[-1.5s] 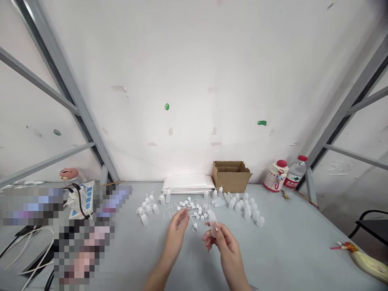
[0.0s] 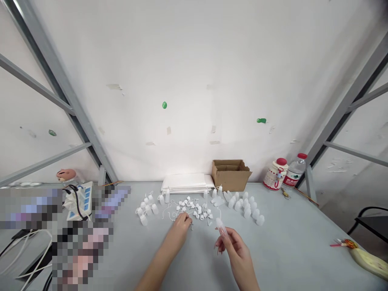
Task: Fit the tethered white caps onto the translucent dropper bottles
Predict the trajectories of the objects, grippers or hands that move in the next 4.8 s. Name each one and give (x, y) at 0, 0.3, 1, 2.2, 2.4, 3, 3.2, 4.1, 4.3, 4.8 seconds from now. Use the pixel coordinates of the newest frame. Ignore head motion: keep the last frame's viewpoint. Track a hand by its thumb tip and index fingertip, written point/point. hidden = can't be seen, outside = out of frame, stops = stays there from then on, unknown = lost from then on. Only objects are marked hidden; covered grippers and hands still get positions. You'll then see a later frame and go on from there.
translucent dropper bottle: (222, 229) (222, 228) (217, 232) (205, 234) (206, 237) (206, 235) (205, 231) (205, 239) (203, 236) (212, 227)
white nozzle cap: (190, 221) (191, 219) (192, 215) (199, 225) (198, 228) (201, 225) (199, 225) (200, 231) (198, 227) (206, 218)
left hand: (188, 224)/(193, 226) (185, 224)/(194, 220) (193, 215)/(193, 213) (196, 222)/(198, 224) (199, 226)/(198, 227) (199, 224)/(199, 224) (197, 221)/(196, 222) (199, 226)/(200, 227) (197, 223)/(197, 225) (186, 213)/(197, 210)
right hand: (222, 231)/(216, 232) (222, 232)/(215, 232) (216, 234)/(213, 232) (202, 238)/(201, 237) (209, 230)/(200, 246) (211, 228)/(204, 247) (206, 237)/(205, 235) (209, 231)/(202, 253) (206, 237)/(201, 237) (214, 231)/(211, 227)

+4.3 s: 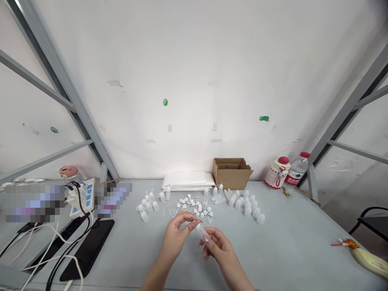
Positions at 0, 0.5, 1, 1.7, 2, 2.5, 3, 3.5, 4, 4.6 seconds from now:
translucent dropper bottle: (203, 233) (212, 224) (213, 225) (213, 228) (207, 234) (205, 236) (205, 236) (204, 235) (205, 230) (199, 229)
white nozzle cap: (198, 225) (206, 215) (206, 216) (205, 220) (199, 226) (197, 228) (197, 229) (197, 230) (197, 224) (194, 222)
left hand: (197, 221)/(197, 222) (186, 210)/(197, 208) (189, 217)/(194, 213) (186, 215)/(186, 211) (187, 215)/(186, 211) (188, 214)/(187, 212) (188, 217)/(188, 214) (190, 218)/(191, 217) (185, 214)/(190, 212) (193, 223)/(196, 217)
right hand: (205, 235)/(201, 234) (214, 228)/(211, 225) (215, 233)/(214, 225) (214, 237)/(213, 228) (210, 243)/(208, 234) (209, 245)/(206, 236) (208, 245)/(205, 237) (209, 246)/(206, 237) (208, 239)/(207, 231) (203, 232)/(197, 236)

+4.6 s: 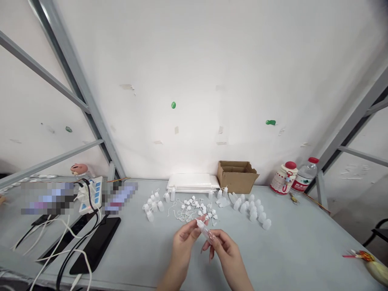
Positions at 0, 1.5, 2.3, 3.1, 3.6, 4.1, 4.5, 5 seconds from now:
translucent dropper bottle: (205, 230) (141, 217) (138, 223) (146, 216) (147, 219) (145, 222) (146, 221) (149, 219)
translucent dropper bottle: (267, 225) (268, 227) (266, 227) (250, 232) stops
white nozzle cap: (199, 223) (137, 216) (138, 219) (146, 211) (147, 214) (145, 218) (146, 216) (149, 215)
left hand: (199, 224)/(202, 218) (182, 224)/(180, 215) (139, 226)/(133, 224) (149, 215)/(145, 210) (148, 220)/(145, 214) stops
right hand: (209, 234)/(203, 238) (260, 222)/(264, 216) (264, 225)/(266, 227) (245, 228)/(249, 231) (243, 229)/(246, 231) stops

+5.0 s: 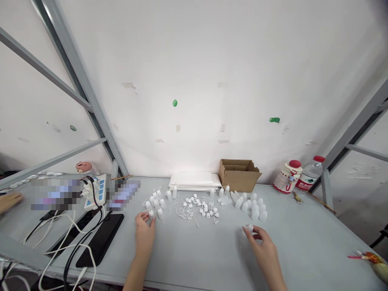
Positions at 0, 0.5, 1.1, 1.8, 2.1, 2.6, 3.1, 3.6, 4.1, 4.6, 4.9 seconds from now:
translucent dropper bottle: (250, 231) (248, 231) (216, 242) (208, 235) (208, 236) (207, 234) (210, 231) (208, 231) (206, 236) stops
thin white cap tether: hidden hidden (191, 216) (205, 226) (204, 225) (205, 225) (202, 221) stops
left hand: (153, 217)/(146, 213) (156, 221)/(150, 226) (188, 217)/(190, 218) (204, 226)/(203, 229) (203, 229)/(203, 230) (205, 224)/(200, 225) (207, 223)/(203, 216) (204, 225)/(207, 219) (204, 228)/(209, 228) (201, 228)/(210, 228) (205, 229)/(212, 226)
right hand: (245, 228)/(247, 230) (243, 228)/(245, 231) (213, 244)/(213, 240) (206, 240)/(203, 231) (207, 242)/(203, 232) (207, 240)/(204, 229) (206, 234)/(209, 236) (205, 234)/(206, 236) (208, 235)/(207, 246) (211, 235)/(204, 243) (212, 231)/(205, 238)

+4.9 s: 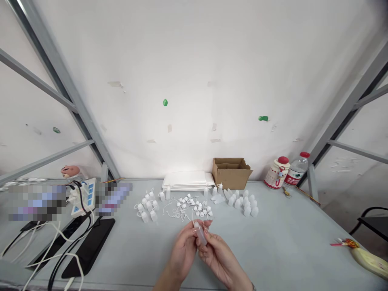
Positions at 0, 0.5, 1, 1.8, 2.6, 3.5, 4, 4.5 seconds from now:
thin white cap tether: (194, 221) (193, 221) (190, 221) stops
left hand: (198, 228)/(204, 224) (197, 226)/(204, 217) (196, 226)/(203, 217) (189, 225)/(200, 217) (188, 227)/(200, 218) (189, 228)/(200, 214) (190, 227)/(202, 219) (190, 228)/(202, 223)
right hand: (204, 229)/(198, 237) (203, 227)/(199, 241) (198, 235)/(191, 227) (200, 240)/(194, 226) stops

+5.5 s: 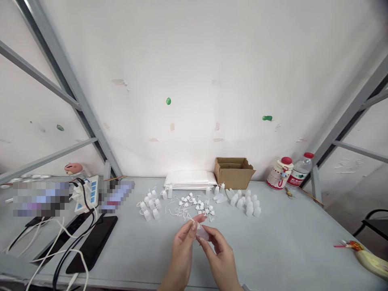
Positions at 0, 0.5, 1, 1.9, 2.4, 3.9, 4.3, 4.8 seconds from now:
translucent dropper bottle: (202, 232) (200, 231) (201, 234) (201, 231) (209, 224) (215, 225) (214, 224) (212, 227)
thin white cap tether: (193, 221) (193, 218) (194, 221) (193, 218) (205, 214) (212, 215) stops
left hand: (196, 223)/(201, 217) (195, 224)/(201, 216) (202, 226)/(204, 221) (197, 223)/(202, 215) (187, 212)/(191, 206) (176, 205)/(180, 201) (178, 204)/(179, 196) (178, 202)/(178, 197)
right hand: (201, 236)/(199, 230) (199, 236)/(197, 235) (201, 239)/(197, 238) (203, 235)/(197, 237) (213, 230)/(205, 230) (218, 229)/(211, 229) (218, 228)/(209, 228) (217, 228)/(206, 233)

